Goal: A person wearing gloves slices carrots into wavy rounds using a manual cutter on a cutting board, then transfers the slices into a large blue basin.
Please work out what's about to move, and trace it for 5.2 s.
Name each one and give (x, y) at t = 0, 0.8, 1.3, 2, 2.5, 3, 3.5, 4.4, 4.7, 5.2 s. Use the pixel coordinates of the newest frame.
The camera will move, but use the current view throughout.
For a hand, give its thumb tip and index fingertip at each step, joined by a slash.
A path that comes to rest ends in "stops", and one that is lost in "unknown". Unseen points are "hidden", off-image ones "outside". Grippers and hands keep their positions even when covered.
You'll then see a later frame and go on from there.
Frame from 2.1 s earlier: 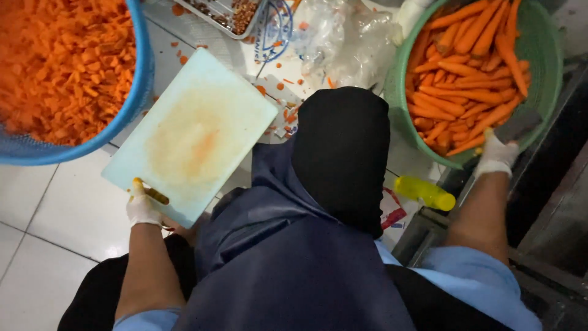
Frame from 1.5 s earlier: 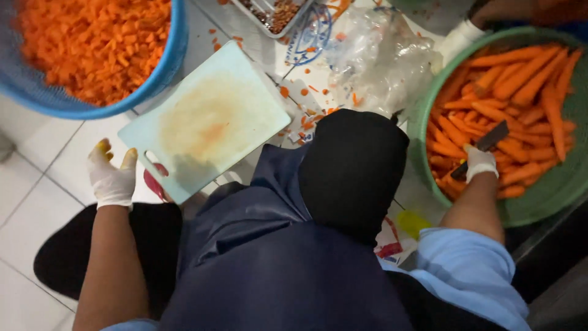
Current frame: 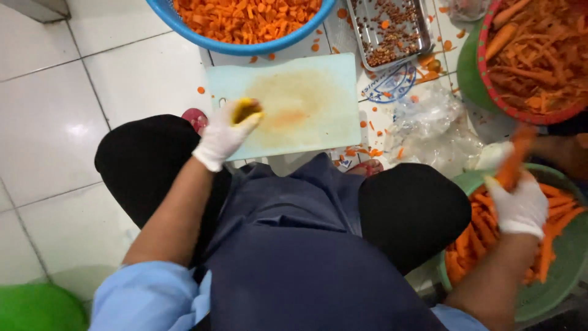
wavy metal crinkle cutter: hidden (316, 117) (284, 116) (299, 112) (294, 112) (294, 103) (312, 95) (390, 90) (314, 108) (309, 105)
large peeled carrot: (513, 164) (265, 122) (260, 123) (261, 123) (259, 121) (263, 122) (272, 120) (279, 120) (279, 118) (273, 115)
left hand: (257, 120)/(255, 106) (276, 124)/(270, 115) (275, 122)/(266, 113) (275, 121)/(266, 114) (274, 119)/(266, 110) (278, 120)/(271, 110) (281, 124)/(274, 115) (285, 123)/(281, 119) (282, 120)/(278, 118) (276, 112)/(274, 114)
right hand: (488, 182)/(513, 175) (303, 132)/(314, 122) (280, 131)/(287, 121) (299, 123)/(309, 117) (295, 126)/(303, 120) (294, 113)/(307, 109) (296, 113)/(323, 96) (399, 109)/(400, 103) (315, 120)/(326, 116) (311, 118)/(321, 117)

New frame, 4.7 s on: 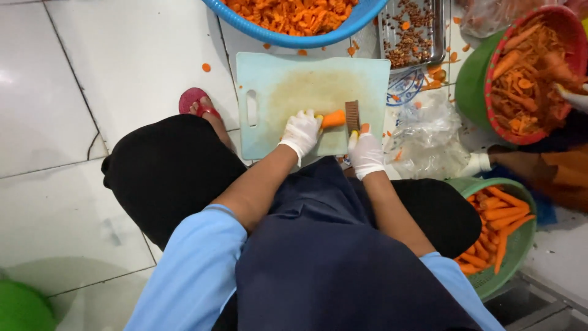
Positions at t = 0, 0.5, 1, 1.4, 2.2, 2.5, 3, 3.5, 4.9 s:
wavy metal crinkle cutter: (353, 120) (347, 116) (342, 116) (347, 117) (345, 117) (339, 116) (345, 118) (341, 114) (345, 116)
right hand: (353, 133)/(362, 130) (349, 130)/(357, 129) (342, 130)/(354, 121) (346, 130)/(356, 126) (345, 131)/(354, 128) (336, 130)/(344, 134) (344, 131)/(355, 127) (339, 122)/(346, 129) (343, 126)/(353, 125)

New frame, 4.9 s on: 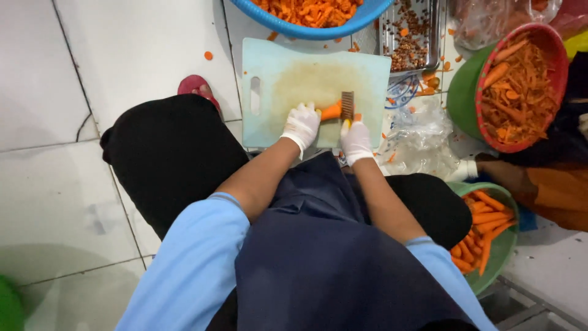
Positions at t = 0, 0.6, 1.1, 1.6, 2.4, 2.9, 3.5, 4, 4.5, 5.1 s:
wavy metal crinkle cutter: (347, 109) (341, 108) (344, 110) (345, 108) (340, 108) (337, 107) (332, 105) (339, 110) stops
right hand: (345, 119)/(354, 119) (336, 118)/(346, 126) (343, 121)/(354, 118) (343, 120)/(355, 115) (337, 119)/(347, 128) (335, 116)/(344, 125) (332, 118)/(346, 111) (337, 120)/(346, 128) (337, 117)/(348, 122) (337, 118)/(348, 119)

